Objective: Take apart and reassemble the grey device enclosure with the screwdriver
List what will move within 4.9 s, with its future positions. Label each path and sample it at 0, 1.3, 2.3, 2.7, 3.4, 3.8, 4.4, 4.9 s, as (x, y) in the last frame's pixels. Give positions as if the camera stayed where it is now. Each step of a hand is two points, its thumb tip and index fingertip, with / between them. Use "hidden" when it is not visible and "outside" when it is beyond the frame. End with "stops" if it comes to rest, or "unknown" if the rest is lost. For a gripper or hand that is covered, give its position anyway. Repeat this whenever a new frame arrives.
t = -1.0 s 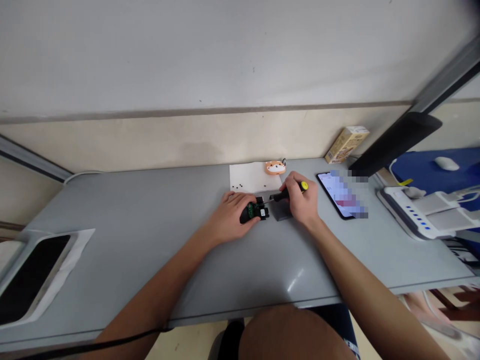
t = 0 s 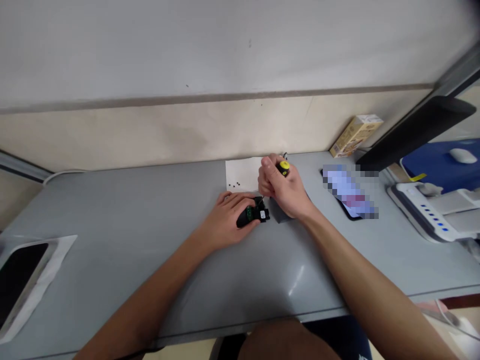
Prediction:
black and yellow screwdriver: (277, 175) (276, 173) (277, 173) (280, 175) (276, 172) (279, 177) (288, 172) (283, 175)
right hand: (264, 158)/(273, 177) (287, 145)/(269, 161) (289, 147)/(273, 160) (275, 158)/(275, 170) (290, 146)/(277, 163) (292, 145)/(275, 168) (283, 149)/(283, 167) (273, 155)/(283, 167)

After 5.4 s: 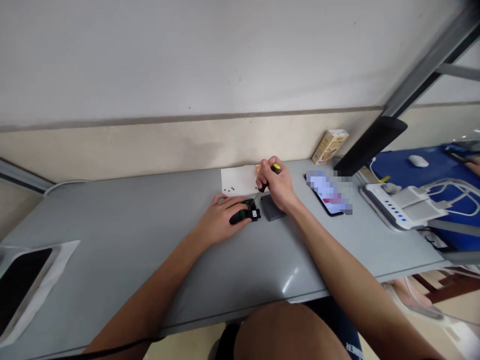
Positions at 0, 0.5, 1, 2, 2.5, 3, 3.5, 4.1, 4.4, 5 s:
black and yellow screwdriver: (269, 178) (272, 172) (276, 169) (265, 174) (263, 176) (254, 180) (250, 181) (236, 179) (245, 181) (245, 180)
left hand: (249, 217)/(250, 212) (248, 218)/(250, 211) (250, 217)/(248, 208) (237, 203)/(237, 199) (234, 201)/(236, 202) (221, 201)/(229, 202) (226, 204)/(234, 206) stops
right hand: (264, 160)/(268, 170) (281, 154)/(276, 163) (283, 154)/(280, 161) (277, 155)/(269, 167) (275, 157)/(268, 169) (261, 164)/(258, 172) (253, 168)/(253, 175) (237, 158)/(228, 164) (239, 160)/(250, 170) (240, 162)/(247, 171)

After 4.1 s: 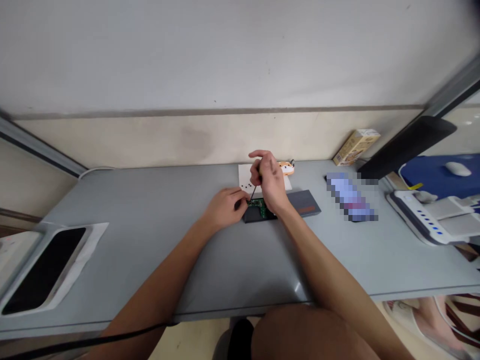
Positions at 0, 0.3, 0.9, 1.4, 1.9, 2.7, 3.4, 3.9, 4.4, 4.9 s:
black and yellow screwdriver: (259, 175) (267, 177) (268, 177) (269, 180) (272, 178) (286, 176) (291, 184) (292, 185) (294, 183) (310, 183)
left hand: (244, 200)/(251, 202) (244, 199)/(251, 202) (244, 199)/(250, 201) (245, 199)/(250, 201) (246, 201)/(251, 201) (264, 214)/(268, 201) (265, 215)/(270, 208) stops
right hand: (263, 153)/(251, 159) (264, 155)/(272, 167) (266, 157)/(270, 167) (265, 159)/(268, 166) (269, 155)/(273, 166) (299, 141)/(289, 169) (293, 160)/(292, 172) (290, 160)/(294, 171) (295, 161)/(297, 173) (302, 178)/(298, 178)

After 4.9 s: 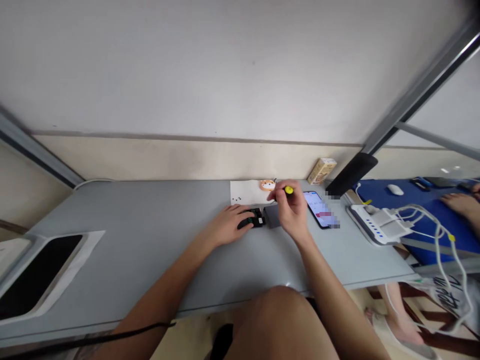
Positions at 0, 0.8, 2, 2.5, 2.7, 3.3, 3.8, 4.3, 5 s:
black and yellow screwdriver: (283, 194) (273, 208) (273, 186) (265, 193) (265, 193) (272, 190) (273, 194) stops
grey enclosure cover: (274, 216) (260, 212) (254, 216) (255, 216) (254, 217) (255, 211) (253, 207) stops
left hand: (252, 224)/(258, 218) (239, 232)/(244, 206) (246, 234)/(248, 210) (247, 229)/(247, 212) (246, 231)/(248, 211) (244, 220)/(244, 215) (238, 212)/(245, 208) (237, 213)/(245, 207) (241, 216)/(244, 217)
right hand: (278, 190)/(275, 190) (267, 221)/(262, 208) (279, 175)/(268, 180) (272, 182)/(264, 192) (272, 183)/(264, 192) (282, 180)/(271, 190) (280, 181)/(274, 191) stops

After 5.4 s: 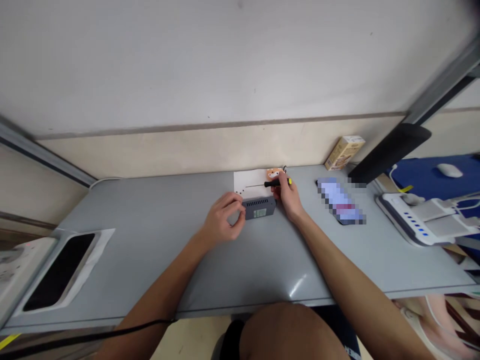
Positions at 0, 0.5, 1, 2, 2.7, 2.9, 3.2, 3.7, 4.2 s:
black and yellow screwdriver: (273, 184) (274, 184) (294, 188) (296, 185) (271, 185) (267, 186) (267, 189) (282, 181) (288, 180)
grey enclosure cover: (258, 202) (257, 202) (258, 202) (261, 202) (261, 204) (256, 203) (253, 203) (259, 218) (259, 220)
tiny black screw: hidden hidden hidden hidden hidden hidden (240, 192) (251, 184) (258, 184)
left hand: (242, 214)/(244, 217) (240, 212)/(242, 215) (248, 210)/(256, 207) (255, 209)/(267, 203) (256, 212)/(267, 206) (249, 212)/(258, 200) (231, 202)/(236, 195) (246, 205)/(246, 204) (250, 219)/(251, 206)
right hand: (281, 171)/(273, 182) (281, 172)/(274, 182) (297, 174)/(297, 182) (299, 172)/(298, 181) (279, 175)/(274, 184) (273, 178)/(268, 186) (271, 178)/(267, 188) (293, 169)/(283, 178) (299, 169)/(289, 178)

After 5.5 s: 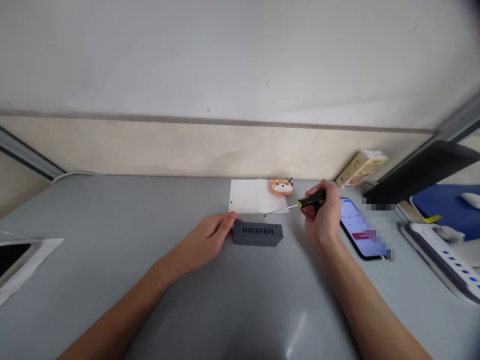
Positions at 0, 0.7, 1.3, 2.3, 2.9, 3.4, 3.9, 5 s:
black and yellow screwdriver: (311, 200) (285, 205) (286, 205) (285, 205) (285, 205) (288, 204) (269, 201) (318, 202)
grey enclosure cover: (257, 235) (259, 234) (259, 234) (259, 234) (259, 234) (259, 234) (258, 236) (267, 238)
tiny black screw: (265, 215) (241, 222) hidden hidden hidden hidden hidden hidden
tiny black screw: (231, 202) (231, 202) (231, 202) (231, 202) (231, 202) (231, 202) (231, 202) (277, 211)
left hand: (236, 217)/(245, 229) (230, 218)/(241, 218) (226, 223)/(240, 223) (225, 222)/(240, 222) (225, 223)/(240, 222) (227, 224)/(241, 228) (226, 225)/(240, 228) (260, 241)/(272, 228)
right hand: (324, 181)/(315, 194) (296, 185)/(287, 201) (295, 185)/(286, 201) (294, 186)/(287, 200) (292, 189)/(287, 202) (295, 188)/(290, 199) (276, 191)/(267, 198) (327, 186)/(326, 198)

